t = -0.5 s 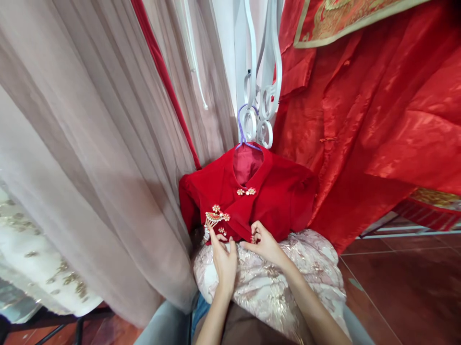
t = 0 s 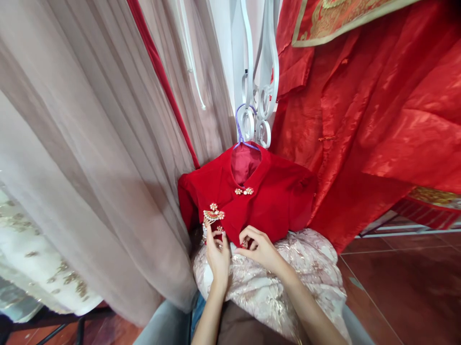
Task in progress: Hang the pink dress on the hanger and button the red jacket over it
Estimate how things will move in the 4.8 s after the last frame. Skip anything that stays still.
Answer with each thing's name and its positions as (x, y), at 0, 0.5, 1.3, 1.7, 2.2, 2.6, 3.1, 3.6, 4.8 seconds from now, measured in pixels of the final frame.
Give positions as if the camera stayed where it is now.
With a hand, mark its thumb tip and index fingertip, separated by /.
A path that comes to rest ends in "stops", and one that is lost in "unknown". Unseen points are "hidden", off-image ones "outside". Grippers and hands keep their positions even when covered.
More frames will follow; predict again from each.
left hand: (223, 236)/(209, 222) (223, 235)/(220, 233) (229, 240)/(228, 233) (227, 235)/(221, 231) (156, 248)/(160, 246) (226, 240)/(225, 233) (226, 240)/(226, 240) (223, 227)/(224, 227) (245, 193)/(245, 190)
right hand: (235, 251)/(240, 247) (232, 237)/(225, 233) (231, 236)/(224, 229) (231, 236)/(225, 231) (321, 209)/(320, 208) (237, 242)/(230, 238) (236, 241)/(233, 236) (235, 242)/(233, 239) (256, 255)/(250, 255)

